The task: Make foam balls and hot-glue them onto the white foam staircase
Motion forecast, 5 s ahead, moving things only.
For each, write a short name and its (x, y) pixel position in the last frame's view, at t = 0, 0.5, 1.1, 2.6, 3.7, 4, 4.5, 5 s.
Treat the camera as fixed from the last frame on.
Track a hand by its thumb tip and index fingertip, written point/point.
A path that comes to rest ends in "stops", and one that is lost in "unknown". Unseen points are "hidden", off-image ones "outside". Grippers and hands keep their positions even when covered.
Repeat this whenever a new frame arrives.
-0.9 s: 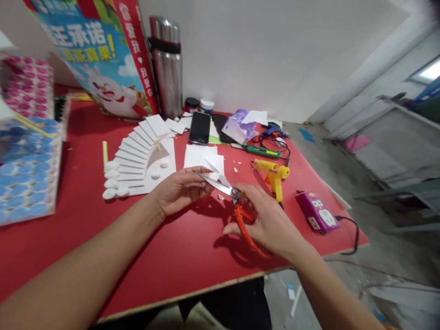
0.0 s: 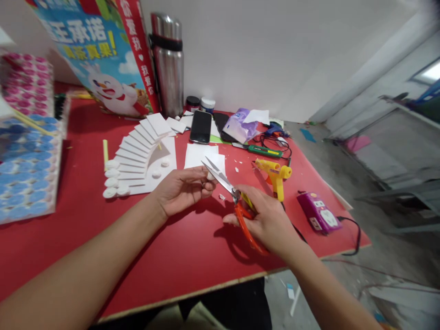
scissors with red and yellow handles: (237, 197) (245, 196) (240, 195) (247, 190) (240, 193) (246, 190) (239, 191) (239, 190)
left hand: (208, 179)/(206, 176) (210, 177)/(212, 175) (212, 181)/(216, 177) (216, 179)/(216, 167) (217, 177)/(214, 168) (217, 174)/(213, 166) (222, 175)/(214, 167) (221, 178)/(210, 168)
right hand: (224, 216)/(233, 192) (234, 207)/(240, 194) (230, 215)/(237, 186) (231, 205)/(242, 182) (228, 202)/(237, 188) (229, 204)/(241, 182) (227, 202)/(239, 180) (230, 201)/(239, 183)

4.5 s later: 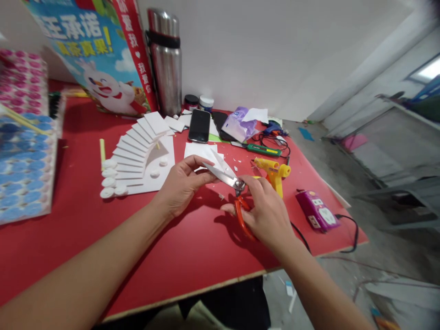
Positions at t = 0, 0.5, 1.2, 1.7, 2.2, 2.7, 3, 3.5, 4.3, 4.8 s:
scissors with red and yellow handles: (239, 190) (238, 189) (244, 188) (242, 203) stops
small white foam ball: (214, 170) (214, 169) (214, 170) (214, 169) (211, 163) (210, 165) (212, 167) (210, 166) (182, 149) (160, 162)
left hand: (221, 174)/(213, 166) (220, 177)/(209, 167) (216, 172)/(217, 164) (214, 168)/(214, 166) (216, 169)/(212, 164) (213, 170)/(211, 167) (214, 173)/(214, 170) (213, 171)/(212, 167) (188, 154)/(185, 151) (167, 169)/(166, 170)
right hand: (226, 201)/(238, 179) (229, 199)/(238, 182) (245, 189)/(250, 187) (239, 180)/(240, 176) (211, 168)/(212, 162) (216, 166)/(215, 162) (211, 171)/(213, 166) (219, 155)/(212, 167) (219, 152)/(212, 166) (221, 156)/(218, 166)

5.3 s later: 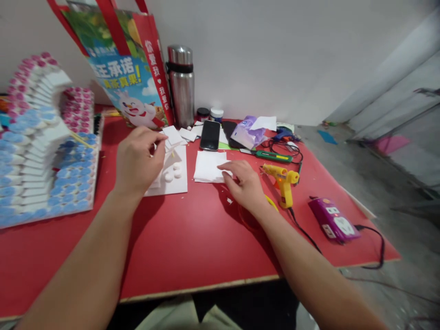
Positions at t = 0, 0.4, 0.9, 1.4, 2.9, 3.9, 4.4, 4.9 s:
white tissue sheet: (210, 166) (210, 166) (210, 166) (216, 168) (216, 154) (258, 139) (257, 141) (253, 144)
left hand: (165, 144)/(171, 144) (180, 150)/(186, 146) (197, 161)/(203, 157) (199, 162)/(205, 159) (202, 160)/(189, 134) (230, 195)/(212, 167) (221, 227)/(202, 191) (219, 241)/(191, 204)
right hand: (225, 173)/(218, 171) (218, 179)/(215, 181) (217, 182)/(216, 179) (225, 175)/(223, 180) unknown

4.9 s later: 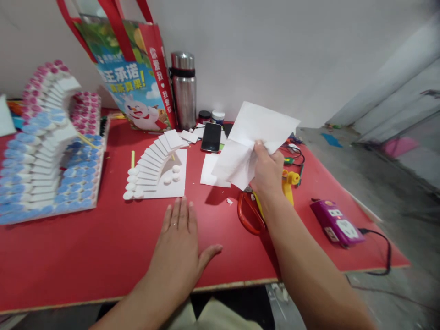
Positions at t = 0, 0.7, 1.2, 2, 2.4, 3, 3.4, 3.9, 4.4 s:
white tissue sheet: (253, 144) (251, 146) (252, 145) (244, 151) (220, 187) (219, 183) (222, 186) (219, 180) (222, 181)
left hand: (218, 242)/(192, 204) (178, 198)/(187, 198) (202, 209)/(205, 208) (220, 176)/(222, 184) (203, 157)/(207, 161) (204, 164)/(202, 164) (195, 167)/(200, 163) (204, 166)/(203, 156) (200, 162)/(198, 165)
right hand: (256, 140)/(253, 141) (253, 141)/(251, 143) (255, 140)/(252, 142) (249, 142)/(246, 143) (215, 172)/(215, 176) (220, 174)/(216, 164) (231, 171)/(223, 167) (224, 171)/(225, 163) (225, 173)/(227, 166)

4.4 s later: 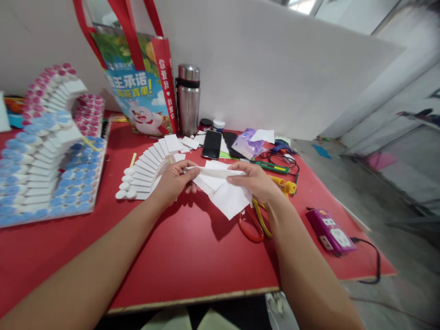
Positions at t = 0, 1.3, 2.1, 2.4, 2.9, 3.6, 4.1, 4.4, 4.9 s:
white tissue sheet: (223, 188) (222, 186) (222, 188) (221, 193) (221, 191) (238, 206) (235, 206) (229, 198) (232, 203)
left hand: (203, 169)/(200, 171) (201, 175)/(205, 173) (208, 182)/(211, 181) (209, 182)/(210, 182) (208, 182)/(207, 181) (213, 183)/(211, 184) (210, 183)/(212, 178) (209, 174)/(208, 188) (211, 183)/(209, 192)
right hand: (227, 181)/(228, 173) (223, 187)/(210, 175) (218, 161)/(210, 157) (205, 168)/(206, 180) (208, 189)/(212, 194) (209, 183)/(213, 193) (215, 183)/(216, 191) (215, 185)/(219, 193) (213, 185)/(214, 187)

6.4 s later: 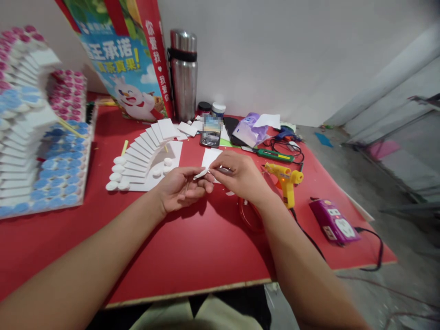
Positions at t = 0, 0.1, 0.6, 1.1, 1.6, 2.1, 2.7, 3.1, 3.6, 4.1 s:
white tissue sheet: (223, 183) (224, 183) (229, 191) (226, 202) (222, 203) (225, 202) (219, 202) (221, 195) (223, 195) (227, 196)
left hand: (205, 170)/(210, 179) (205, 171)/(209, 179) (211, 169)/(207, 180) (205, 174)/(204, 179) (207, 173)/(212, 167) (210, 169)/(216, 167) (207, 169)/(213, 170) (205, 164)/(209, 164) (205, 164)/(207, 165) (206, 166)/(207, 169)
right hand: (213, 169)/(210, 174) (213, 169)/(210, 174) (215, 170)/(215, 174) (211, 171)/(212, 177) (210, 169)/(211, 174) (212, 168)/(212, 173) (212, 167)/(213, 171) (209, 162)/(203, 166) (203, 166)/(208, 171) (208, 169)/(211, 173)

